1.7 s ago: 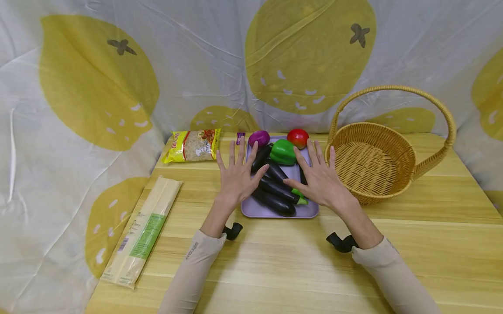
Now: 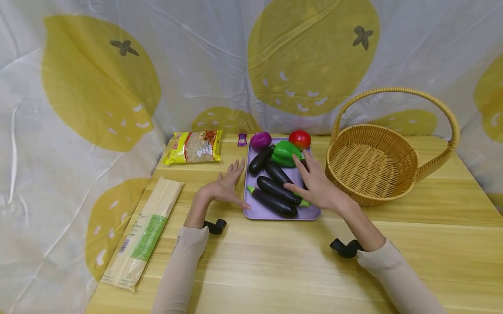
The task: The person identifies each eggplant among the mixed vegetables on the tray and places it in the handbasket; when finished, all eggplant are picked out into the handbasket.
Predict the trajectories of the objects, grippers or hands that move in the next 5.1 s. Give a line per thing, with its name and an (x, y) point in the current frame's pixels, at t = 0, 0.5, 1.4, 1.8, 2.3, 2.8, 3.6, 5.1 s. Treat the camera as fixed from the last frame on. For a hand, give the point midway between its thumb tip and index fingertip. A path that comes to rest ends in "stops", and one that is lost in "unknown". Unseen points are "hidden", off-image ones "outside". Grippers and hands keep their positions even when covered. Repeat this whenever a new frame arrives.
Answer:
dark purple eggplant: (304, 166) (304, 166) (303, 174) (302, 173) (303, 174) (315, 166) (367, 155) hidden
right hand: (286, 170) (297, 173) (299, 176) (301, 176) (303, 176) (318, 163) (370, 147) unknown

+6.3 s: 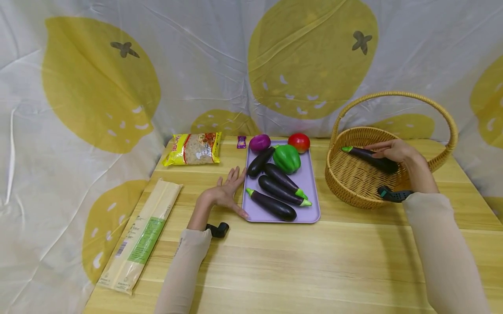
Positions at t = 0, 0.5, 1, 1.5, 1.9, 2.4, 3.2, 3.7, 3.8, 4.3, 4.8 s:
dark purple eggplant: (272, 205) (272, 205) (272, 205) (272, 205) (272, 205) (271, 205) (271, 205) (271, 205) (272, 204) (290, 177) (326, 152)
right hand: (373, 151) (363, 144) (331, 149) (279, 193) (268, 205) (266, 207) (266, 208) (266, 207) (268, 206) (290, 179) (327, 152)

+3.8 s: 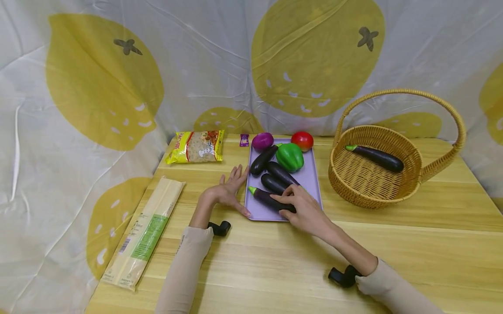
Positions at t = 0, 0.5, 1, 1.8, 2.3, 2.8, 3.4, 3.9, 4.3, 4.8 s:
dark purple eggplant: (274, 202) (293, 176) (329, 150) (374, 155) (374, 156) (373, 158) (374, 159) (373, 160) (372, 162) (375, 165)
right hand: (270, 205) (293, 178) (331, 151) (374, 150) (377, 151) (373, 156) (371, 159) (372, 160) (372, 162) (367, 151)

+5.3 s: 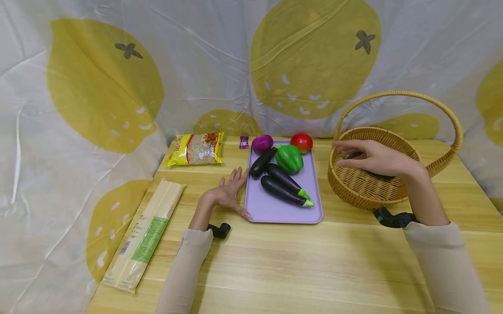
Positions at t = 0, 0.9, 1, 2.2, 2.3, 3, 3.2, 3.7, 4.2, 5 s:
dark purple eggplant: (284, 192) (282, 188) (282, 188) (279, 192) (280, 191) (319, 164) (339, 154) (372, 160) (364, 164) (363, 168)
right hand: (332, 154) (270, 186) (269, 186) (267, 189) (268, 189) (308, 159) (326, 150) (354, 151) (349, 155) (347, 160)

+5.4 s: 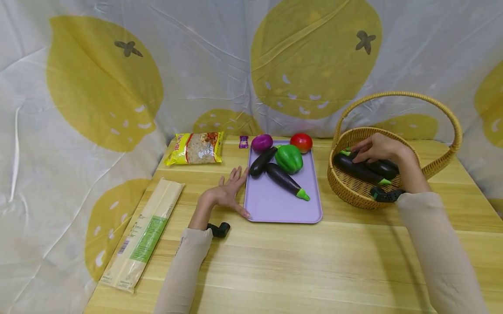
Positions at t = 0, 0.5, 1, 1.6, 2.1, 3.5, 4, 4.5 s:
dark purple eggplant: (286, 181) (286, 181) (286, 181) (285, 179) (285, 179) (345, 152) (368, 157) (363, 168)
right hand: (347, 156) (321, 156) (285, 179) (280, 179) (279, 177) (339, 151) (362, 153) (356, 163)

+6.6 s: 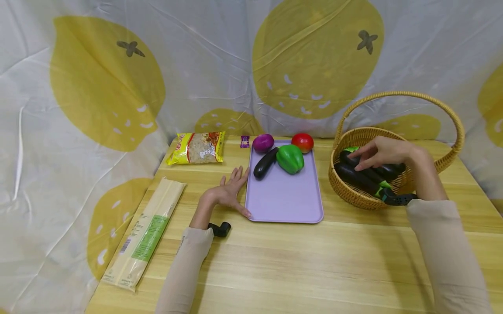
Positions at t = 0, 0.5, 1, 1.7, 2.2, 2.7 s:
dark purple eggplant: (266, 163) (266, 163) (266, 163) (265, 167) (262, 168) (276, 155)
right hand: (347, 163) (293, 153) (255, 168) (254, 173) (249, 175) (264, 158)

